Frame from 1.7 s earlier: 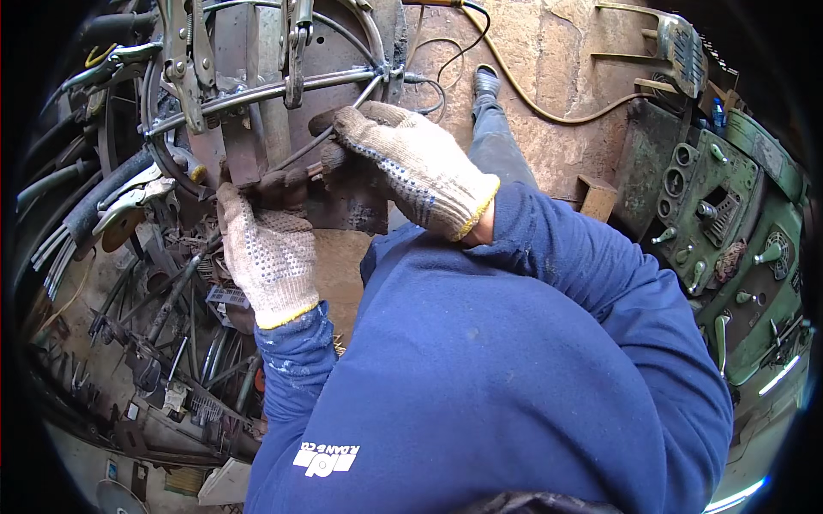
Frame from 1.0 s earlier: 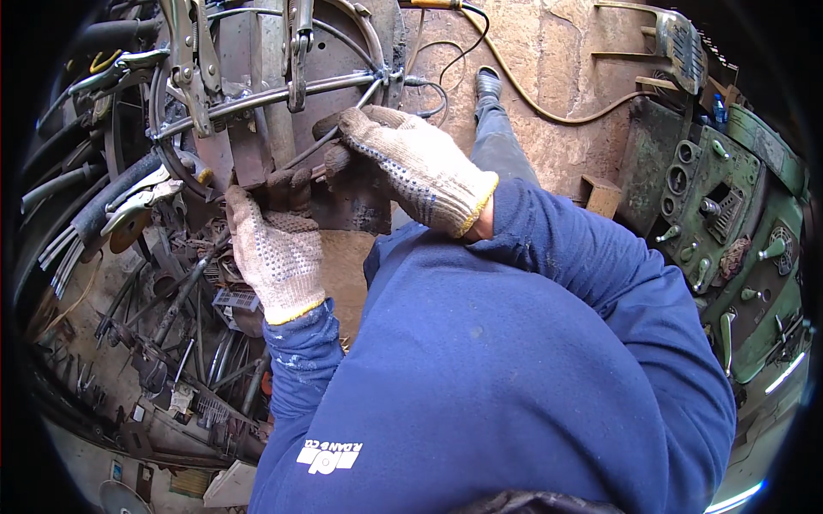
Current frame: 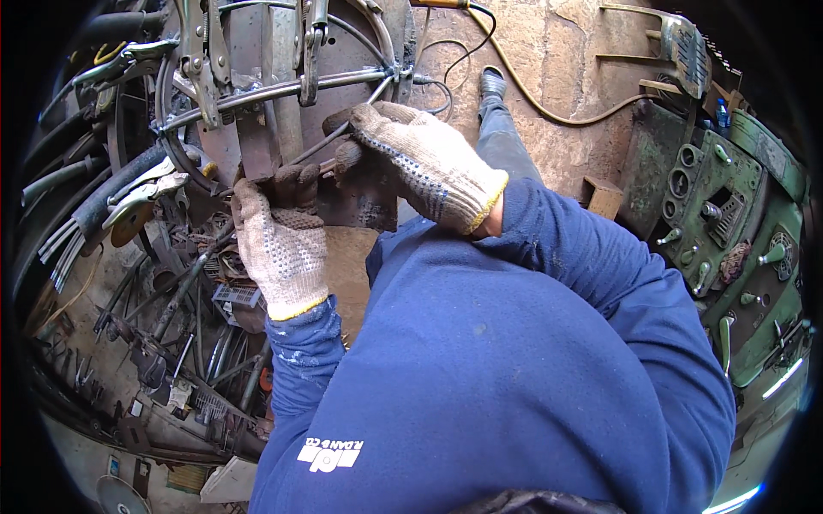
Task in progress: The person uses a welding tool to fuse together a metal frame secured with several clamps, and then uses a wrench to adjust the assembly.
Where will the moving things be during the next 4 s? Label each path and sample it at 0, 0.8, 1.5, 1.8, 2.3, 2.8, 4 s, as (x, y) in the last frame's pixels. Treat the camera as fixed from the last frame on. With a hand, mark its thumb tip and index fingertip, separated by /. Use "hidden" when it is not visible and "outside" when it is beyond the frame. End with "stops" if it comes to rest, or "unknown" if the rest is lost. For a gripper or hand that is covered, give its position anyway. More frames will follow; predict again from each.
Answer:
thin curved steel rod: (318, 146) (317, 145) (317, 143) (313, 142) (323, 129) (315, 129) (308, 142)
left hand: (237, 190)/(251, 164) (239, 187)/(252, 168) (248, 175)/(261, 153) (264, 158)/(283, 134) (271, 151)/(290, 132) (271, 147)/(287, 130) (262, 167)/(281, 153)
right hand: (354, 123)/(345, 134) (359, 112)/(337, 134) (375, 101)/(347, 112) (392, 98)/(360, 100) (403, 86)/(372, 90) (406, 78)/(375, 94) (373, 91)/(355, 107)

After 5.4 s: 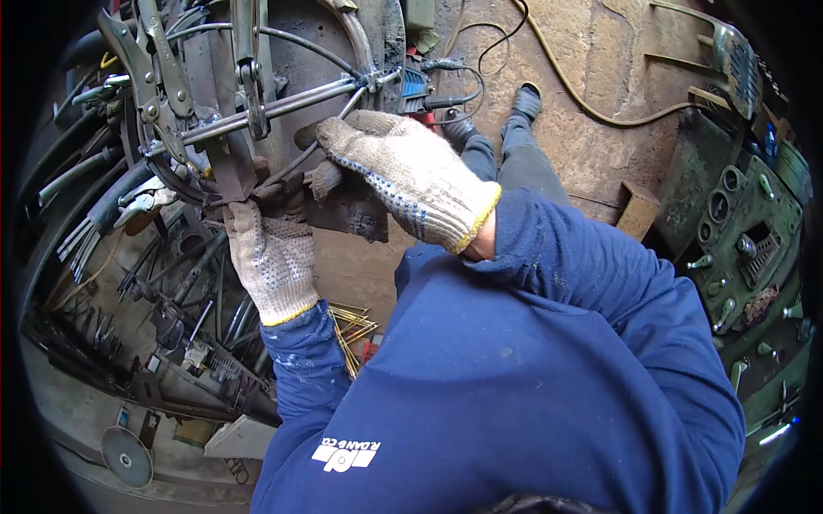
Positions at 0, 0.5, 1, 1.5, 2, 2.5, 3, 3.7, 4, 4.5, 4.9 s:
left hand: (230, 206)/(245, 167) (235, 205)/(254, 169) (232, 203)/(252, 165) (238, 204)/(256, 173) (245, 200)/(261, 169) (253, 199)/(268, 171) (270, 187)/(268, 154) (257, 182)/(278, 154) (260, 184)/(273, 156) stops
right hand: (323, 130)/(320, 156) (326, 132)/(324, 165) (328, 131)/(320, 141) (337, 124)/(321, 127) (341, 135)/(331, 122) (342, 120)/(331, 126) (346, 124)/(335, 117) (342, 143)/(326, 142) (335, 142)/(322, 147) (326, 134)/(321, 147) (330, 136)/(327, 141)

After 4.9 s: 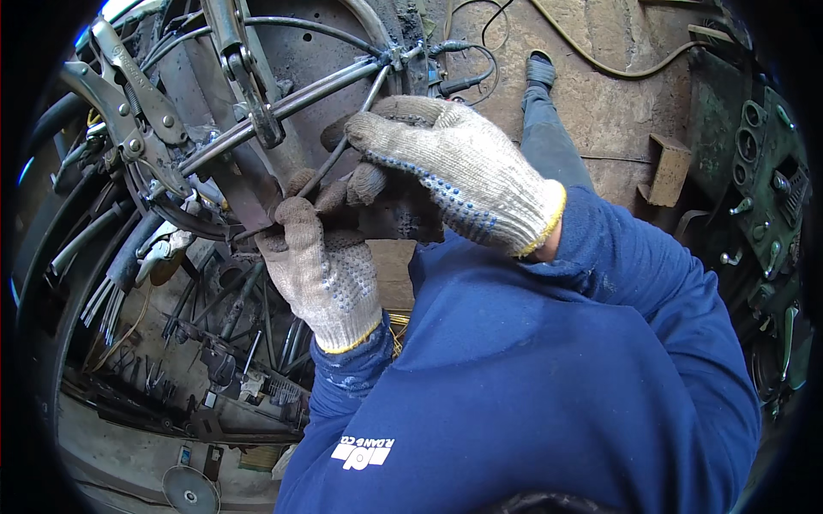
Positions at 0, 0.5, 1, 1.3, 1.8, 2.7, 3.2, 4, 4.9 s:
thin curved steel rod: (328, 163) (328, 162) (328, 160) (322, 165) (321, 166) (326, 164) (337, 164) (360, 141) (349, 144)
left hand: (287, 210)/(290, 177) (278, 208)/(294, 171) (307, 197)/(287, 173) (297, 192)/(294, 166) (313, 192)/(280, 167) (301, 184)/(290, 162) (314, 182)/(310, 164) (349, 139)/(341, 128) (330, 154)/(330, 150)
right hand: (356, 134)/(353, 143) (359, 127)/(346, 128) (364, 188)/(359, 181) (368, 211)/(360, 195) (362, 153)/(355, 129) (551, 59)/(508, 58) outside unknown

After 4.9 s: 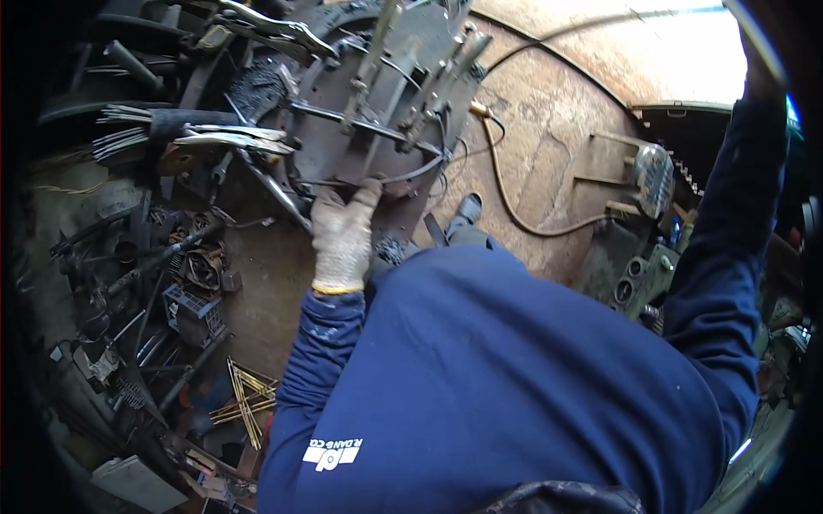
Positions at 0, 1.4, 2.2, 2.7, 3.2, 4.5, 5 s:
thin curved steel rod: (382, 181) (369, 174) stops
left hand: (375, 179)/(363, 179) (354, 178)/(343, 165) (352, 178)/(342, 169) (353, 177)/(343, 171) (351, 180)/(335, 168) (355, 178)/(346, 172) (354, 178)/(343, 173)

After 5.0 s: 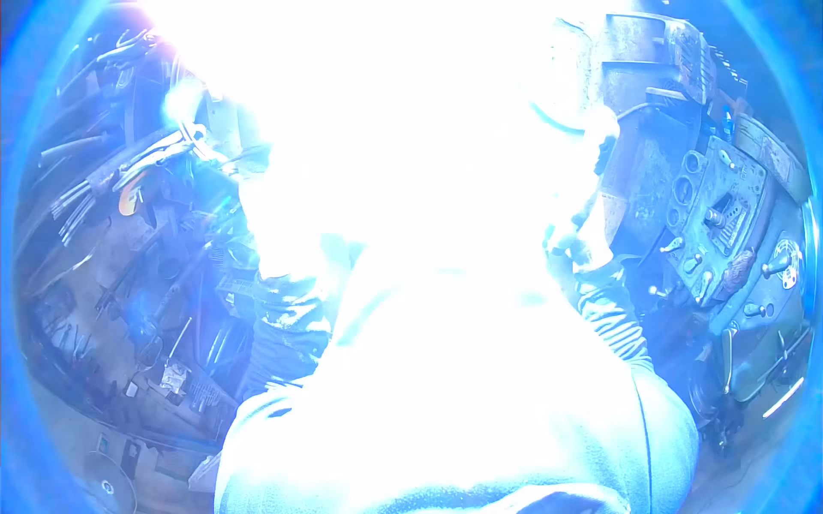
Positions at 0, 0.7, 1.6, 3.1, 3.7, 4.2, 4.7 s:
welding electrode holder with electrode: (579, 186) (574, 203) (565, 203) (565, 197) (574, 197) (566, 197) (562, 197)
right hand: (541, 205)/(543, 191) (533, 209)/(546, 189) (531, 205)/(542, 187) (529, 205)/(541, 187) (533, 207)/(546, 184) (528, 210)/(539, 182) (525, 208)/(538, 174)

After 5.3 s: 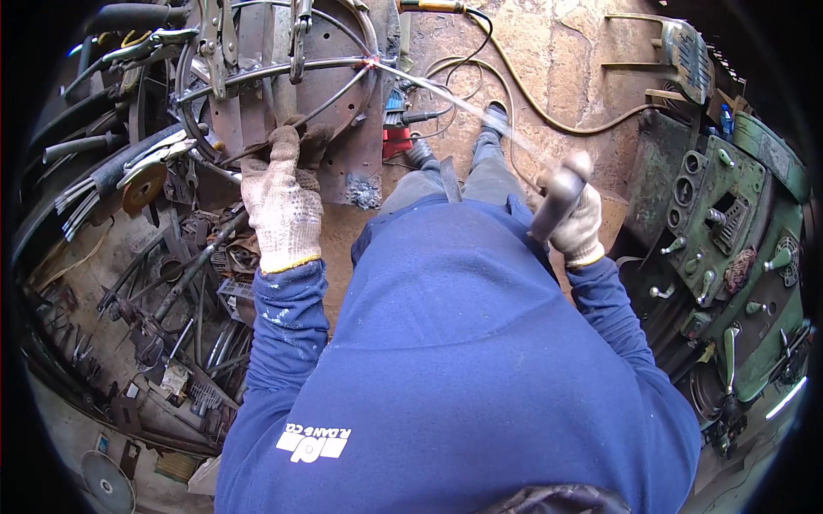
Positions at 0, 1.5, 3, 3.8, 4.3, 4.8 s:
welding electrode holder with electrode: (559, 198) (559, 208) (570, 199) (587, 180) (635, 125) hidden
left hand: (282, 125)/(278, 120) (286, 129)/(278, 120) (286, 130)/(288, 121) (287, 128)/(281, 118) (303, 115)/(295, 109) (285, 138)/(289, 131)
right hand: (532, 202)/(540, 178) (526, 209)/(541, 177) (535, 197)/(543, 173) (544, 186)/(558, 169) (593, 128)/(600, 116) unknown

